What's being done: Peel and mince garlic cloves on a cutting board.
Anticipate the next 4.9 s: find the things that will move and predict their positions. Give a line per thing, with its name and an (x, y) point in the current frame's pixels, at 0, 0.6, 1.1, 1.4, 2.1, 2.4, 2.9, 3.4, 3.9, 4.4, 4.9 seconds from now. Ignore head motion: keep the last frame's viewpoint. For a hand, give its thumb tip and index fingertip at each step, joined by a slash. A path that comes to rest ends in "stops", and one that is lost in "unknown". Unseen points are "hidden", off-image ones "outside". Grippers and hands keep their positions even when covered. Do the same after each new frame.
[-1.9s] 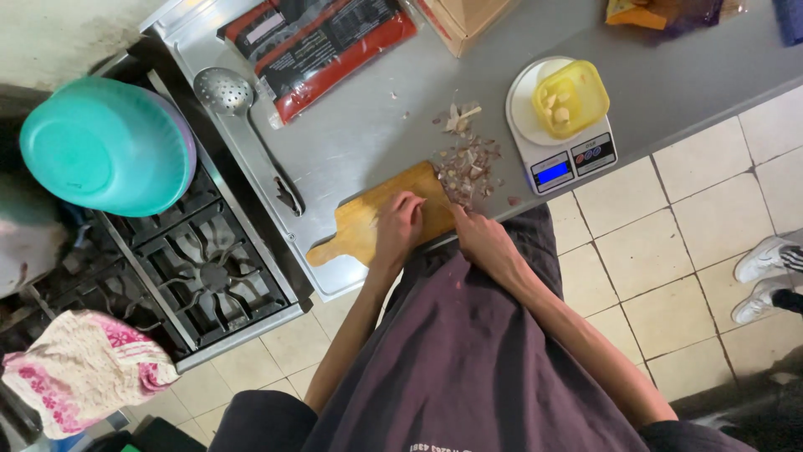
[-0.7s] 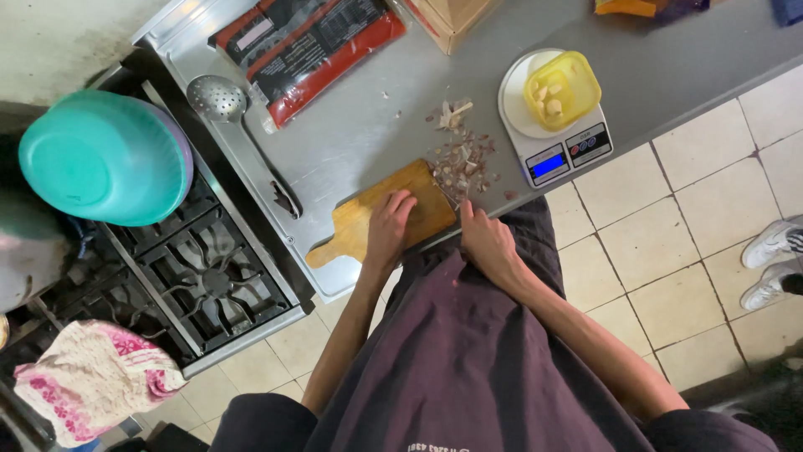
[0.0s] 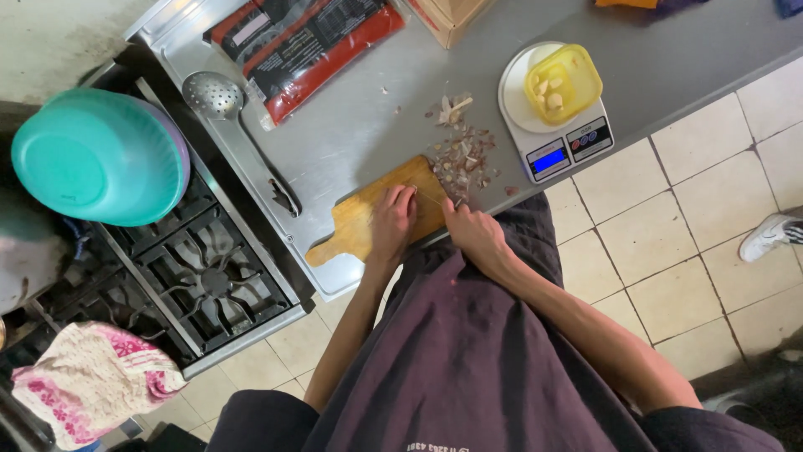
orange-handled knife: (439, 203) (440, 204) (478, 182) (480, 175) (462, 175) stops
garlic clove: hidden (411, 190) (427, 175) (436, 166) (453, 182) stops
left hand: (414, 200)/(412, 190) (411, 194)/(406, 186) (430, 191)/(435, 164) (435, 168)/(438, 158) (452, 189)/(462, 182) (450, 188)/(459, 182) (450, 189)/(460, 182) (450, 187)/(459, 182) (449, 187)/(457, 181) (448, 183)/(457, 179) (453, 193)/(454, 178)
right hand: (456, 222)/(456, 211) (461, 232)/(458, 211) (483, 211)/(484, 185) (488, 196)/(495, 188) (463, 191)/(476, 185) (465, 188)/(475, 184) (463, 188)/(470, 183) (462, 186)/(471, 183) (462, 186)/(471, 180) (462, 184)/(472, 184) (465, 188)/(467, 185)

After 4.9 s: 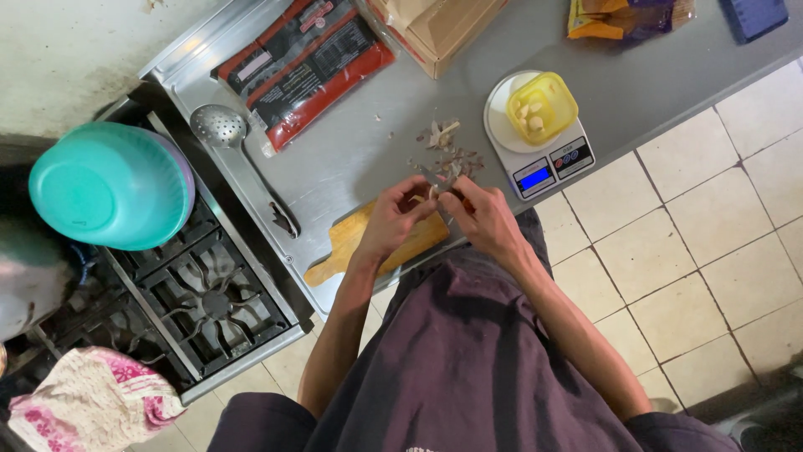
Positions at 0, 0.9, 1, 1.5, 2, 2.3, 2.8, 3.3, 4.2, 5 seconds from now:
orange-handled knife: (442, 183) (464, 169) (456, 175) (444, 180) (447, 178) (447, 181) (447, 180) (449, 181) (455, 179) (478, 194)
garlic clove: (433, 191) (431, 179) (434, 179) (435, 181) (439, 181) (439, 182) (441, 183) (440, 181) (441, 181) (527, 112)
left hand: (437, 203)/(438, 189) (429, 182)/(440, 175) (432, 184)/(443, 176) (440, 186)/(452, 182) (441, 187)/(446, 193) (440, 188)/(449, 186) (440, 188)/(449, 178) (440, 186)/(447, 179) (441, 185)/(447, 176) (516, 135)/(528, 112)
right hand: (447, 196)/(449, 194) (462, 185)/(467, 174) (449, 189)/(461, 180) (445, 193)/(462, 196) (445, 191)/(466, 199) (448, 191)/(463, 200) (448, 194)/(462, 201) (447, 191)/(462, 199) (460, 192)/(468, 205) (475, 201)/(484, 196)

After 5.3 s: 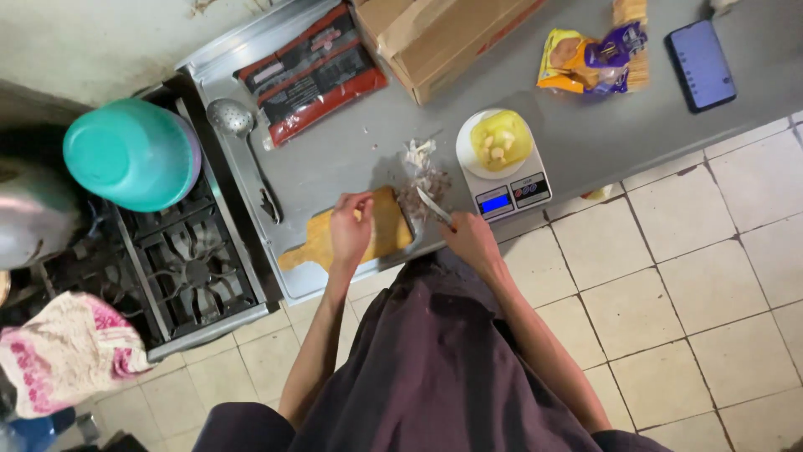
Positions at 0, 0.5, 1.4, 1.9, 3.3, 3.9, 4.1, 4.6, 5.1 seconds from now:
orange-handled knife: (440, 212) (413, 238) (380, 230) (380, 228) (424, 196) (379, 177) (384, 177) (392, 173) (422, 169)
garlic clove: (358, 215) (359, 217) (361, 222) hidden (389, 177) (386, 184) (386, 183) (394, 180) (394, 187)
left hand: (370, 201)/(370, 195) (354, 237)/(358, 218) (358, 216)/(357, 208) (357, 217)/(356, 208) (381, 179)/(384, 171) (373, 183)/(379, 179) (376, 184)/(380, 179) (389, 184)/(388, 178) (391, 193)/(393, 179)
right hand: (442, 225)/(455, 227) (426, 249)/(425, 247) (387, 252)/(393, 242) (387, 241)/(392, 236) (420, 208)/(429, 203) (372, 191)/(389, 191) (378, 190)/(394, 194) (390, 186)/(401, 198) (426, 172)/(428, 191)

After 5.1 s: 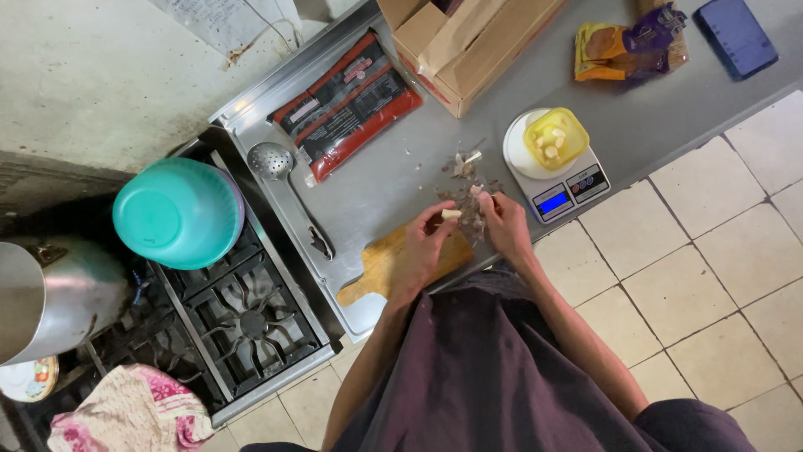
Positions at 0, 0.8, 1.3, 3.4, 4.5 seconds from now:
orange-handled knife: (478, 192) (469, 202) (490, 192) (461, 221) (399, 240)
garlic clove: (450, 215) (451, 212) (475, 202) hidden hidden
left hand: (456, 221)/(453, 207) (449, 218)/(450, 209) (451, 215)/(447, 213) (416, 298)/(413, 290) (291, 398)/(304, 398)
right hand: (484, 194)/(486, 212) (464, 213)/(466, 210) (483, 202)/(489, 198) (460, 255)/(464, 227) (362, 311)/(355, 301)

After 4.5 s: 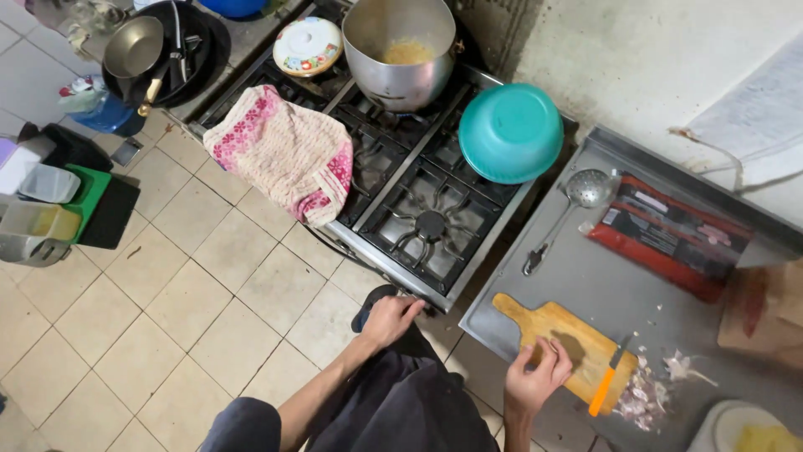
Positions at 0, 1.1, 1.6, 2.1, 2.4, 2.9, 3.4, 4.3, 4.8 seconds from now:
metal slotted spoon: (561, 221) (462, 48) (395, 5) (397, 29) (404, 15) (397, 25) (405, 57) (405, 18) (394, 37)
left hand: (422, 302)/(416, 309) (280, 160)/(268, 136) (282, 162)/(269, 142) (282, 166)/(270, 143) (288, 167)/(276, 144) (286, 165)/(274, 144) stops
right hand: (529, 348)/(540, 340) (484, 99)/(504, 74) (427, 23)/(408, 5) (425, 54)/(417, 33) (423, 46)/(423, 30) (422, 39)/(413, 31) (428, 74)/(424, 68) (422, 48)/(418, 34) (414, 89)/(414, 57)

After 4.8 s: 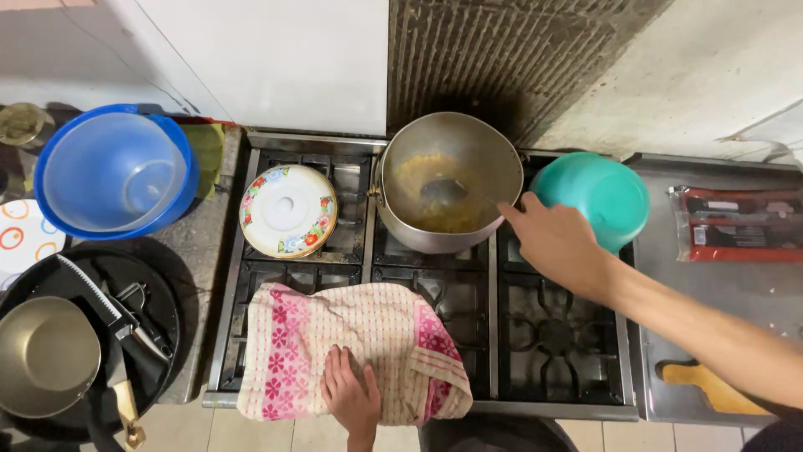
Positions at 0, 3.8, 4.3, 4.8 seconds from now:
right hand: (531, 243)/(507, 209) outside outside outside

